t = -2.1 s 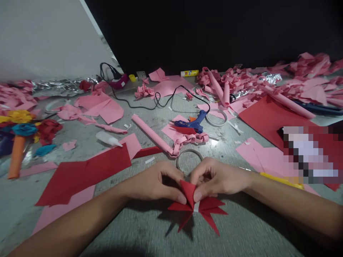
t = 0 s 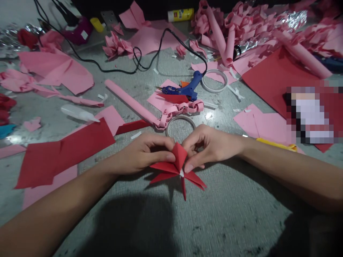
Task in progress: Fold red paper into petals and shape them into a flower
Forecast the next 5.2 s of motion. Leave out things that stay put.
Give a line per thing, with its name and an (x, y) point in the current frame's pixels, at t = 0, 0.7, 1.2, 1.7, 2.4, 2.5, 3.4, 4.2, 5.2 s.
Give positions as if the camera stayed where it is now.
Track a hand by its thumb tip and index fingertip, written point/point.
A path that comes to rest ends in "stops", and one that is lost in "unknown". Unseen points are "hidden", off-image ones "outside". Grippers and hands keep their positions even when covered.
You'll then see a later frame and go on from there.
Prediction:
left hand: (180, 157)/(178, 164) (181, 158)/(179, 163) (173, 151)/(176, 154) (162, 135)/(170, 134) (167, 132)/(169, 128) (169, 133)/(168, 130) (170, 138)/(162, 144) (166, 134)/(157, 139) (172, 146)/(163, 149)
right hand: (185, 178)/(189, 171) (187, 177)/(196, 162) (182, 150)/(179, 148) (183, 127)/(176, 112) (172, 144)/(174, 130) (173, 140)/(175, 129) (180, 143)/(172, 134) (183, 148)/(164, 141) (186, 158)/(173, 170)

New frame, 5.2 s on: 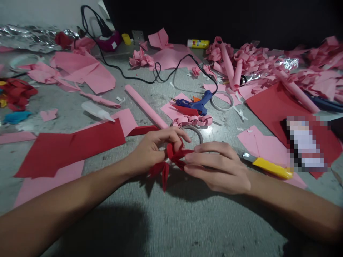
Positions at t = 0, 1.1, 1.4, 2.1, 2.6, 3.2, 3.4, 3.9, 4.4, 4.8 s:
left hand: (184, 154)/(176, 156) (182, 157)/(177, 158) (182, 157)/(177, 157) (181, 147)/(173, 152) (184, 148)/(175, 153) (184, 147)/(175, 152) (185, 146)/(176, 153) (185, 148)/(177, 153) (184, 149)/(178, 154) (182, 152)/(185, 154)
right hand: (196, 167)/(185, 177) (188, 173)/(181, 167) (188, 173)/(181, 166) (196, 164)/(196, 159) (201, 164)/(190, 167) (197, 175)/(186, 177) (192, 184)/(183, 184) (192, 188)/(182, 184) (198, 181)/(187, 179) (196, 155)/(197, 150)

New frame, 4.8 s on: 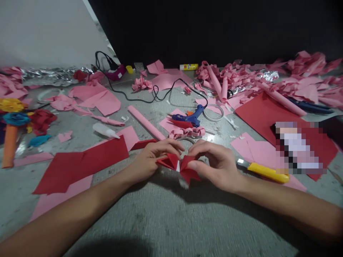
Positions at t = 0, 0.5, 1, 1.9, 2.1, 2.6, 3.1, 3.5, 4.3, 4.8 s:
left hand: (178, 161)/(181, 163) (187, 168)/(183, 156) (189, 173)/(185, 164) (184, 175)/(184, 178) (184, 177)/(183, 181) (185, 172)/(178, 179) (184, 182)/(182, 182) (183, 186)/(182, 187) (166, 141)/(174, 138) (175, 148)/(173, 142)
right hand: (187, 163)/(188, 158) (184, 162)/(185, 157) (184, 169)/(181, 154) (192, 181)/(186, 183) (194, 189)/(190, 187) (189, 184)/(188, 184) (188, 184)/(189, 184) (187, 187)/(187, 183) (190, 152)/(190, 155) (186, 157)/(185, 155)

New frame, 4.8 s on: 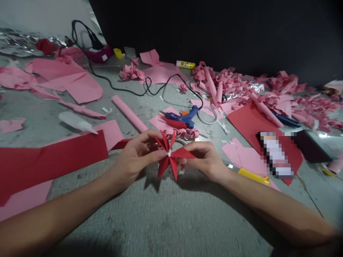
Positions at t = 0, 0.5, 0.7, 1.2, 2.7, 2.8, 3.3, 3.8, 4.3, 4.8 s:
left hand: (169, 151)/(167, 143) (177, 161)/(174, 152) (176, 160)/(173, 149) (176, 179)/(177, 157) (172, 172)/(179, 167) (173, 172)/(177, 165) (182, 182)/(176, 174) (178, 170)/(168, 173) (181, 181)/(178, 172) (180, 188)/(178, 192)
right hand: (180, 162)/(180, 159) (186, 152)/(180, 152) (188, 146)/(178, 146) (180, 169)/(174, 160) (178, 171)/(175, 165) (177, 172)/(175, 164) (177, 192)/(182, 179) (178, 176)/(180, 173) (179, 179)/(179, 177) (182, 192)/(183, 190)

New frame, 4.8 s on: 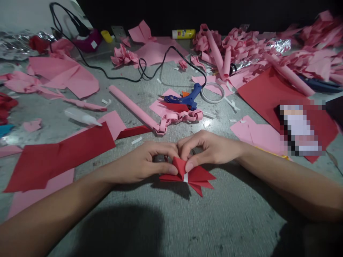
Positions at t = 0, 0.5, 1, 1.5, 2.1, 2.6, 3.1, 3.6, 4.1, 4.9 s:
left hand: (182, 171)/(181, 175) (182, 178)/(184, 176) (187, 170)/(185, 169) (169, 138)/(167, 136) (174, 149)/(178, 144) (173, 151)/(175, 148) (173, 147)/(173, 144) (175, 152)/(170, 134) (163, 143)/(165, 137) (173, 161)/(178, 162)
right hand: (184, 174)/(185, 172) (183, 173)/(185, 168) (178, 165)/(181, 162) (179, 174)/(175, 119) (184, 147)/(172, 139) (176, 158)/(175, 141) (174, 158)/(171, 142) (185, 145)/(183, 128) (181, 161)/(170, 122) (178, 159)/(171, 152)

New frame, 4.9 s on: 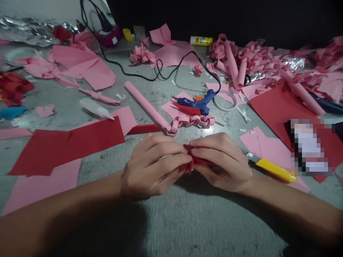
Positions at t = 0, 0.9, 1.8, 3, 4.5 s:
left hand: (185, 163)/(194, 165) (186, 167)/(192, 170) (188, 177)/(191, 182) (197, 172)/(192, 178) (186, 144)/(183, 140)
right hand: (190, 162)/(188, 154) (193, 165)/(187, 162) (196, 169)/(197, 175) (193, 174)/(195, 168) (192, 160)/(195, 158)

